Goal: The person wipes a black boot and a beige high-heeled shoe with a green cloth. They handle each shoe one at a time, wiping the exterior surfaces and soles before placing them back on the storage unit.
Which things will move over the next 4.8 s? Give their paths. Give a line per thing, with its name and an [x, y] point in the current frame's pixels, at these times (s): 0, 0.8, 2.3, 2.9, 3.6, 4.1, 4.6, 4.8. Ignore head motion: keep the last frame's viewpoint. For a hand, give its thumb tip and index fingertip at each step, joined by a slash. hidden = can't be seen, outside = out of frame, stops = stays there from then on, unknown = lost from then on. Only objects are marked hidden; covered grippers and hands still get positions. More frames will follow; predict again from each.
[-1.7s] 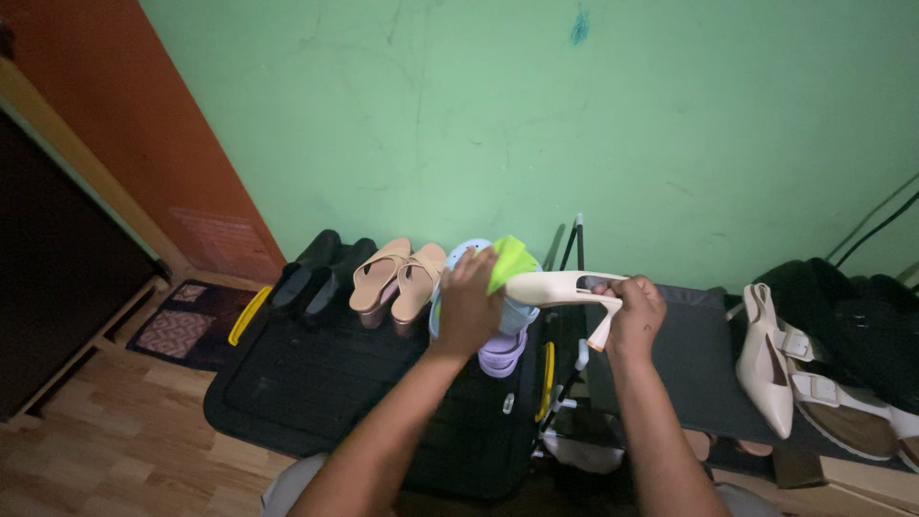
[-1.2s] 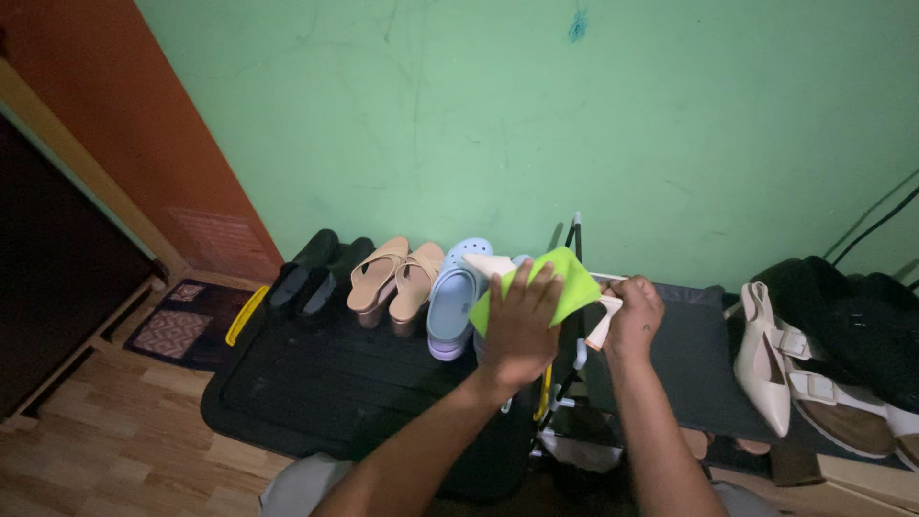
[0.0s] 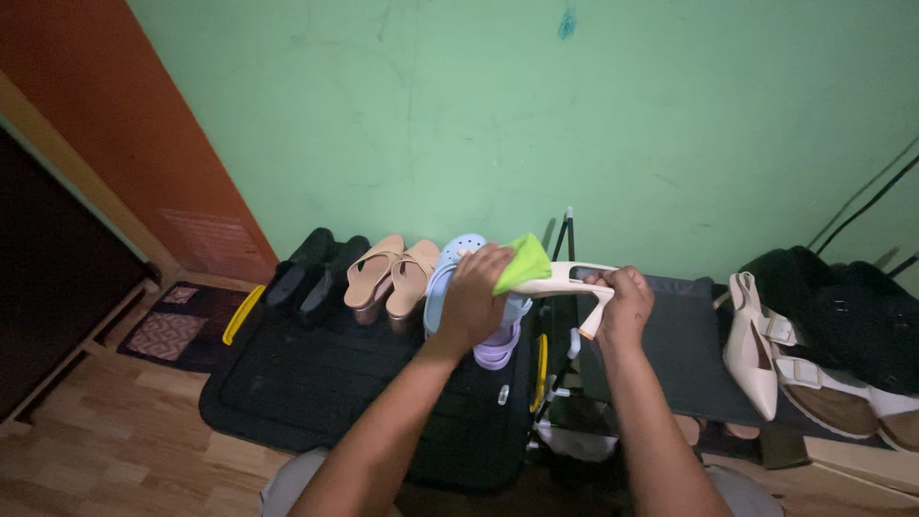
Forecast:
lime green cloth: [520, 264] [515, 268] [471, 243] [503, 263] [552, 292] [525, 274] [480, 255] [471, 255]
left hand: [505, 286]/[509, 252] [524, 294]/[516, 255] [467, 253]/[461, 235] [516, 278]/[501, 248] [561, 329]/[567, 282] [520, 310]/[523, 267] [476, 269]/[473, 247] [472, 267]/[465, 248]

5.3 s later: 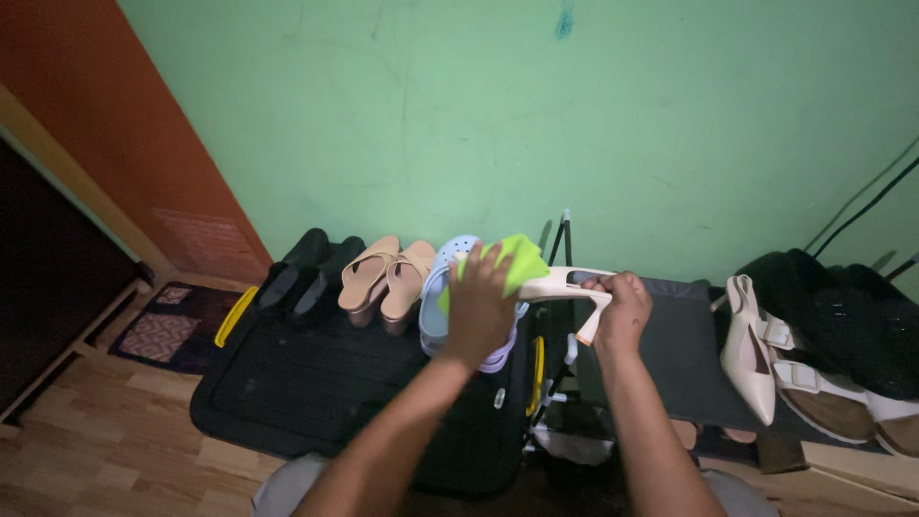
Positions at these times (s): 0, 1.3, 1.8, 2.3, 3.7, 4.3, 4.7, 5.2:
beige slingback high-heeled shoe: [543, 286] [546, 297] [545, 319] [534, 317] [506, 340] [562, 304] [579, 312] [637, 327]
lime green cloth: [508, 266] [490, 238] [523, 259] [482, 240] [463, 225] [542, 222] [585, 225] [659, 263]
left hand: [517, 292]/[509, 254] [488, 251]/[480, 233] [513, 271]/[514, 250] [469, 240]/[486, 237] [466, 235]/[472, 221] [542, 254]/[530, 213] [584, 254]/[570, 201] [659, 306]/[672, 250]
right hand: [609, 278]/[610, 287] [612, 307]/[608, 325] [574, 358]/[590, 368] [568, 378]/[584, 387] [533, 397]/[504, 370] [555, 364]/[553, 324] [565, 377]/[568, 329] [616, 378]/[615, 337]

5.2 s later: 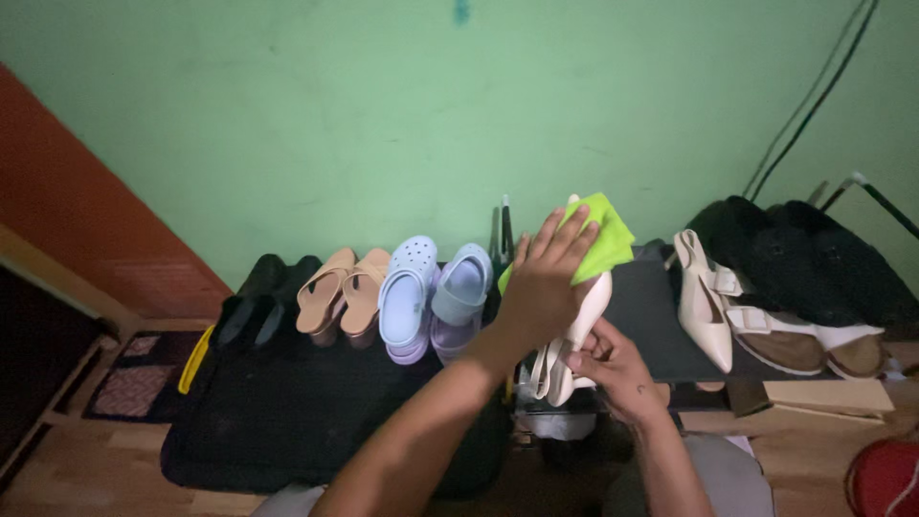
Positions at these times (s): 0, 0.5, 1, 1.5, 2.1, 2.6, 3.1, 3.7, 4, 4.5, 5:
beige slingback high-heeled shoe: [583, 304] [582, 294] [570, 296] [564, 303] [572, 284] [585, 239] [590, 210] [582, 252] [571, 260] [576, 273] [573, 264]
lime green cloth: [586, 241] [601, 278] [596, 274] [570, 236] [594, 255] [600, 265] [604, 239] [540, 219] [517, 214] [560, 219] [619, 285]
left hand: [593, 283]/[595, 226] [598, 315]/[615, 272] [584, 306]/[597, 258] [560, 267]/[558, 214] [596, 290]/[606, 240] [606, 302]/[614, 251] [600, 275]/[596, 223] [535, 240]/[520, 200] [519, 228]/[492, 194] [564, 243]/[550, 203] [621, 321]/[620, 277]
right hand: [570, 358]/[565, 318] [575, 350]/[569, 323] [566, 356]/[562, 321] [555, 363]/[556, 314] [574, 346]/[567, 308] [590, 305]/[591, 280] [630, 308]/[602, 272] [629, 272]/[616, 290] [609, 292]/[586, 266] [607, 299]/[580, 269] [629, 294]/[616, 282]

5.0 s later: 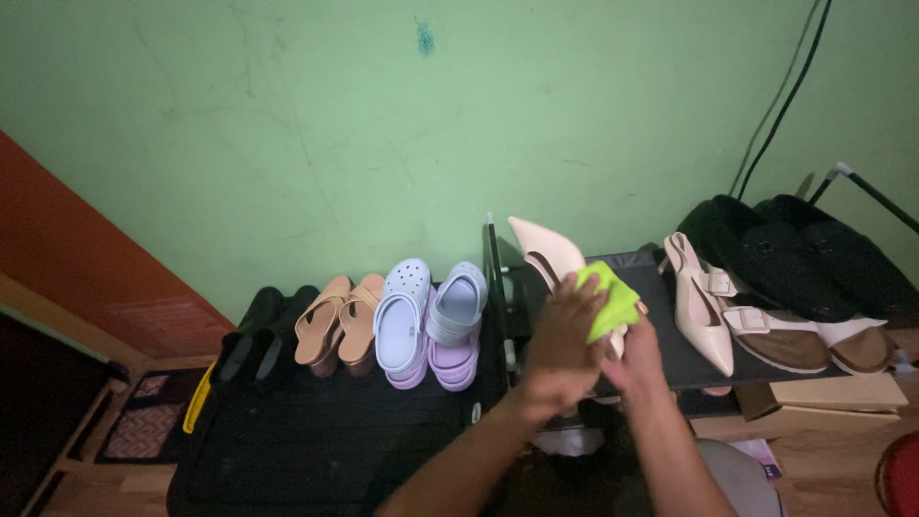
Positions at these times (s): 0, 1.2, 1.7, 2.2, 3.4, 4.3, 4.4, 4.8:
beige slingback high-heeled shoe: [563, 277] [562, 291] [559, 283] [572, 285] [551, 293] [557, 299] [562, 299] [551, 291]
lime green cloth: [603, 299] [556, 270] [600, 328] [537, 284] [562, 293] [535, 254] [547, 264] [575, 323]
left hand: [608, 335]/[604, 290] [572, 308]/[570, 259] [618, 364]/[616, 323] [528, 289]/[529, 276] [574, 334]/[578, 283] [539, 290]/[533, 240] [551, 304]/[551, 252] [597, 364]/[596, 313]
right hand: [620, 304]/[607, 293] [632, 301]/[592, 301] [650, 295]/[595, 293] [660, 295]/[606, 284] [637, 298]/[592, 317] [643, 303]/[605, 330] [646, 302]/[607, 330] [645, 303]/[589, 297]

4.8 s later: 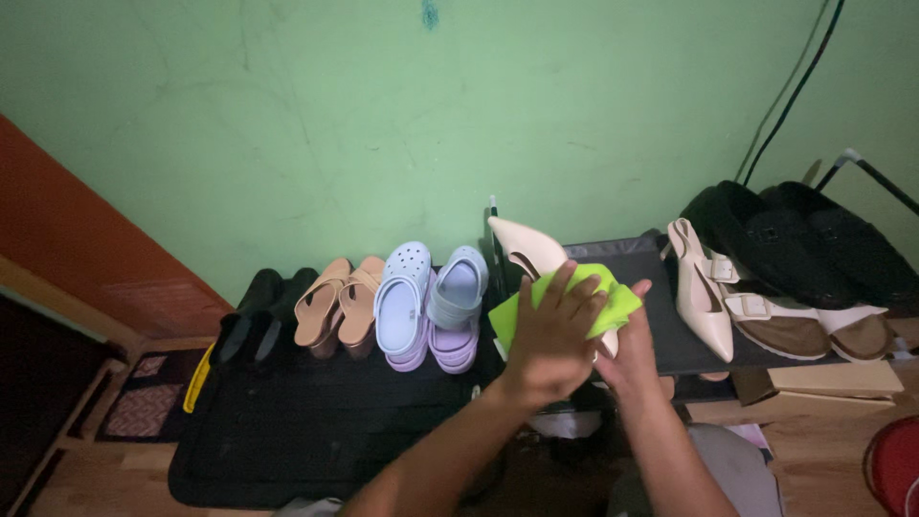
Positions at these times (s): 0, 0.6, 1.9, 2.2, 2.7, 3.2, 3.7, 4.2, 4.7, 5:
beige slingback high-heeled shoe: [553, 273] [567, 281] [574, 284] [579, 282] [585, 285] [599, 277] [641, 287] [660, 283] [677, 297] [659, 288]
lime green cloth: [577, 304] [596, 335] [609, 335] [603, 333] [581, 328] [543, 314] [548, 308] [561, 310] [587, 303] [548, 305]
left hand: [599, 346]/[599, 295] [604, 378]/[615, 329] [599, 372]/[607, 326] [605, 362]/[596, 312] [609, 358]/[592, 309] [574, 322]/[545, 285] [562, 304]/[558, 285] [555, 320]/[557, 287] [575, 329]/[583, 293] [546, 292]/[549, 290]
right hand: [648, 285]/[591, 279] [657, 285]/[614, 282] [658, 282]/[615, 289] [639, 285]/[601, 271] [612, 291]/[594, 271] [629, 285]/[633, 277] [605, 289]/[584, 282] [609, 290]/[613, 274] [618, 291]/[630, 276] [623, 291]/[617, 273]

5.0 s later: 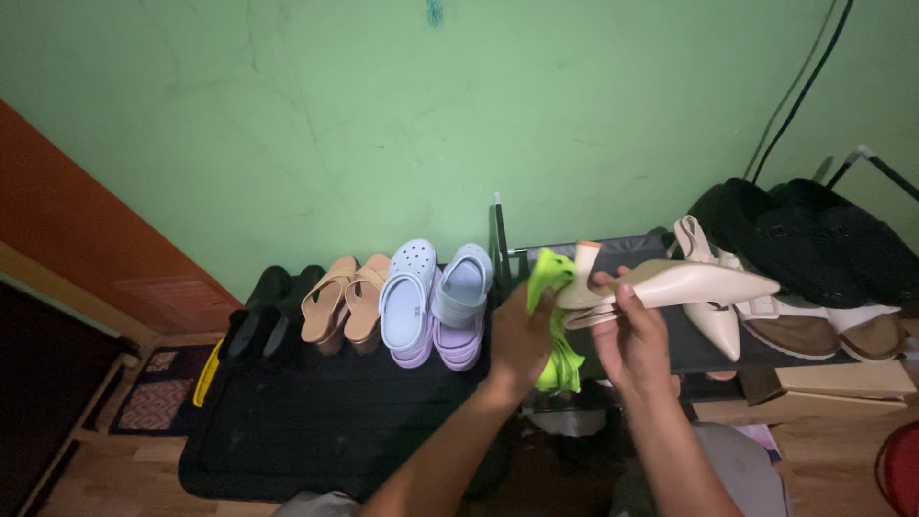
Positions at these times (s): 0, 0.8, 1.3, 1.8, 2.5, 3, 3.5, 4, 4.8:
beige slingback high-heeled shoe: [663, 286] [691, 295] [673, 292] [665, 284] [681, 285] [635, 275] [606, 277] [606, 278] [645, 271]
lime green cloth: [551, 302] [534, 301] [543, 303] [539, 302] [542, 303] [544, 298] [535, 299] [525, 291] [539, 299]
left hand: [550, 288]/[552, 286] [509, 269]/[529, 271] [522, 271]/[549, 261] [518, 269]/[541, 272] [526, 275]/[543, 274] [518, 273]/[541, 267] [513, 277]/[542, 269] [498, 266]/[519, 261] [537, 292]/[539, 275]
right hand: [628, 288]/[621, 270] [587, 304]/[625, 269] [577, 303]/[599, 277] [568, 319]/[584, 289] [590, 297]/[622, 267] [599, 304]/[585, 279] [587, 304]/[566, 286] [603, 305]/[573, 281] [624, 293]/[610, 274]

